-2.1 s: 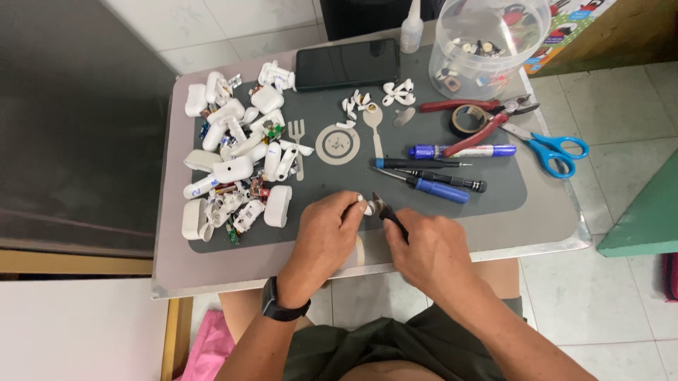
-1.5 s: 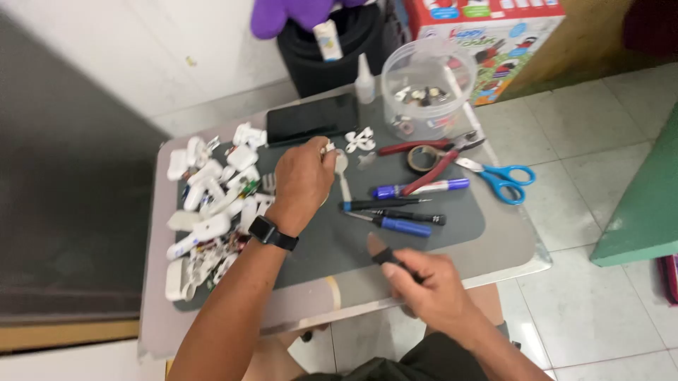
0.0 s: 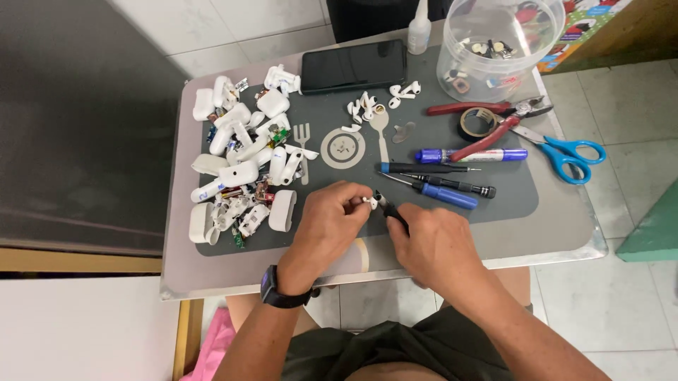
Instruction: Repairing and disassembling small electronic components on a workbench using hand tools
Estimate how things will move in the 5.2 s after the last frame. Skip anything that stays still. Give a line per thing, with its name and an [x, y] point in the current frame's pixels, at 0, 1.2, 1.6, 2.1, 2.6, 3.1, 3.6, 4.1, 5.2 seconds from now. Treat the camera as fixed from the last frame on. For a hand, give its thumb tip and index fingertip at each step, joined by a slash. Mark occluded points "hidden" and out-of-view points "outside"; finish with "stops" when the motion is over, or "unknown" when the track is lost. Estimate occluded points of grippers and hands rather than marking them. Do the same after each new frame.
black-handled pry knife: [392, 213] [394, 209] [394, 207] [389, 207] [393, 207] [385, 206] [402, 200] [399, 205] [392, 205]
white earbud: [371, 201] [376, 198] [380, 190] [379, 199] [377, 191] stops
left hand: [364, 204]/[372, 195] [376, 194]/[377, 187] [381, 193]/[381, 185] [378, 196]/[378, 187] [378, 193]/[377, 184] [377, 193]/[376, 183] [377, 189]/[380, 176] [384, 195]/[383, 190] [380, 197]/[377, 200]

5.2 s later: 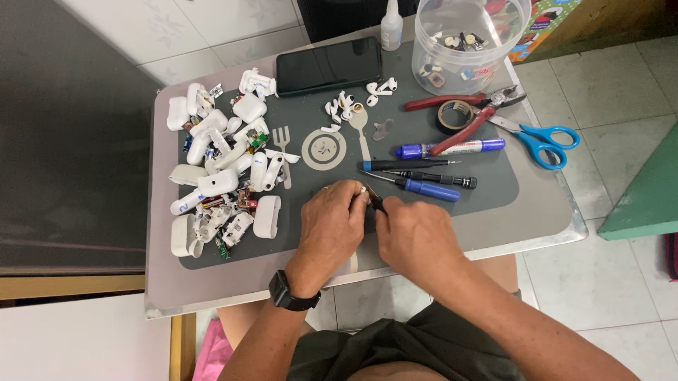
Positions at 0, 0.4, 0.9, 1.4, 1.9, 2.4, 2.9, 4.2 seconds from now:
black-handled pry knife: [377, 202] [372, 201] [396, 197] [473, 188] [468, 191] [468, 191] [475, 190] [370, 210]
white earbud: [364, 192] [363, 188] [357, 191] [356, 184] [362, 104] hidden hidden hidden
white earbud: [372, 88] [372, 88] [372, 88] [372, 88] [372, 88] [377, 85] [384, 82] [353, 200]
black smartphone: [328, 66] [328, 66] [328, 66] [328, 66] [328, 66] [317, 74] [328, 65] [328, 65]
left hand: [364, 195]/[362, 199] [368, 200]/[366, 200] [355, 198]/[355, 195] [366, 189]/[355, 190] [364, 114]/[352, 109] [376, 98]/[366, 106] [374, 96]/[386, 86] [351, 194]/[351, 202]
right hand: [381, 213]/[395, 228] [375, 219]/[388, 222] [394, 208]/[405, 227] [471, 192]/[460, 207] [465, 200]/[476, 229] [465, 200]/[483, 228] [470, 198]/[481, 231] [374, 219]/[390, 236]

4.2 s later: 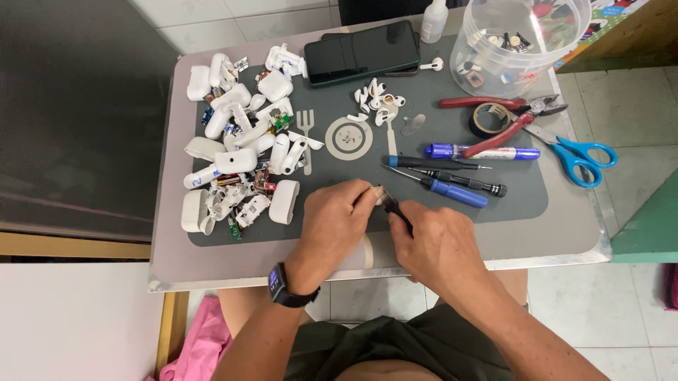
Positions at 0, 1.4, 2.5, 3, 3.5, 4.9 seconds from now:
black-handled pry knife: [393, 207] [454, 202] [455, 198] [406, 204] [396, 198] [402, 189]
white earbud: [378, 195] [388, 156] hidden hidden hidden hidden
white earbud: [433, 65] [433, 65] [379, 153] [375, 191] [383, 187] [384, 179]
left hand: [376, 189]/[374, 197] [384, 142]/[383, 151] [366, 158]/[360, 158] [370, 192]/[370, 187] [381, 191]/[374, 190] [381, 169]/[373, 181]
right hand: [396, 217]/[412, 236] [453, 210]/[443, 222] [453, 210]/[448, 226] [405, 214]/[414, 227] [395, 208]/[410, 221] [402, 200]/[415, 216]

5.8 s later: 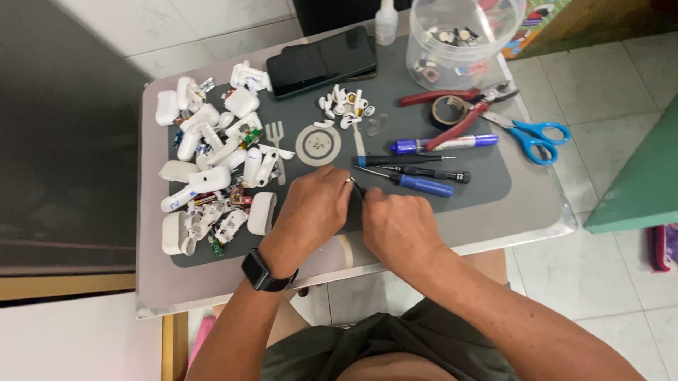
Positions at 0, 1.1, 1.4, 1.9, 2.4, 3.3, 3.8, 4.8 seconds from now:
black-handled pry knife: [360, 192] [366, 200] [362, 196] [353, 204] [348, 196] [382, 207] [373, 209] [368, 203]
white earbud: [351, 181] [348, 193] [348, 191] [350, 192] [346, 189] [346, 205] [351, 196] [348, 193]
left hand: [348, 182]/[345, 188] [348, 192]/[350, 191] [348, 192]/[349, 189] [348, 198]/[345, 196] [346, 195]/[343, 196] [343, 203]/[346, 198] [346, 199]/[352, 192] [348, 193]/[350, 189]
right hand: [367, 211]/[377, 214] [368, 209]/[385, 220] [368, 208]/[382, 219] [364, 221]/[371, 219] [361, 219]/[364, 215] [382, 212]/[391, 230] [373, 216]/[386, 230] [370, 212]/[383, 222]

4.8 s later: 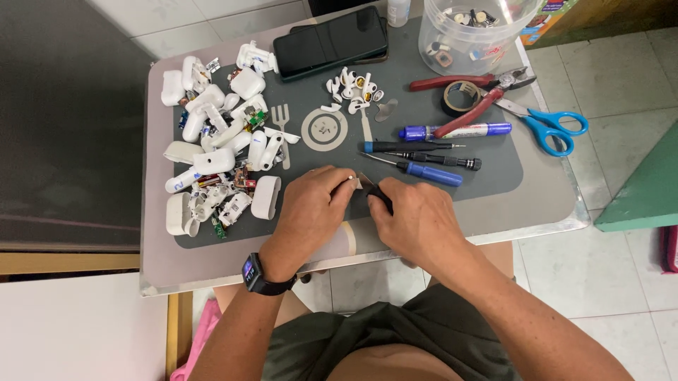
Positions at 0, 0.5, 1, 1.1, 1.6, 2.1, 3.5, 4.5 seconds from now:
left hand: [355, 181]/[357, 177] [354, 171]/[346, 183] [352, 168]/[354, 174] [353, 168]/[354, 174] [351, 163]/[355, 177] [348, 166]/[349, 180] [346, 167]/[349, 172] [344, 173]/[349, 175]
right hand: [376, 201]/[390, 212] [376, 196]/[388, 202] [376, 191]/[391, 201] [377, 190]/[393, 201] [373, 188]/[390, 204] [367, 189]/[385, 202] [368, 192]/[377, 200] [379, 163]/[363, 149]

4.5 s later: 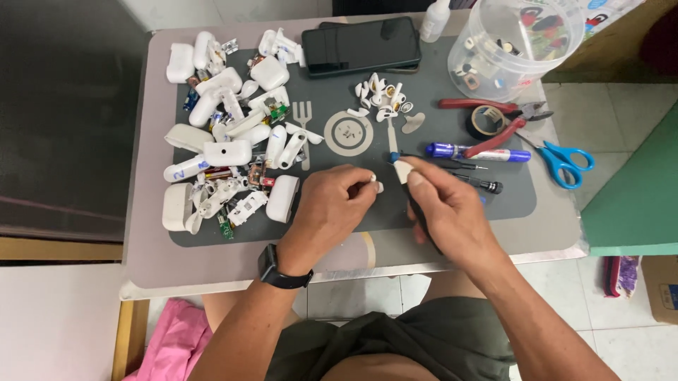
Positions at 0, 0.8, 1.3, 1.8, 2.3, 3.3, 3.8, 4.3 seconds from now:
black-handled pry knife: [411, 190] [401, 192] [399, 187] [398, 182] [386, 189] [414, 204] [398, 197] [423, 186]
left hand: [373, 180]/[375, 183] [380, 181]/[381, 183] [384, 178]/[383, 181] [384, 184]/[386, 183] [381, 193]/[381, 193] [379, 198]/[381, 188] [380, 207]/[375, 185] [374, 200]/[365, 200]
right hand: [417, 175]/[399, 159] [402, 201]/[413, 218] [400, 197]/[413, 213] [399, 195]/[416, 203] [384, 199]/[396, 207] [413, 210]/[420, 230] [400, 206]/[410, 219] [411, 206]/[413, 212]

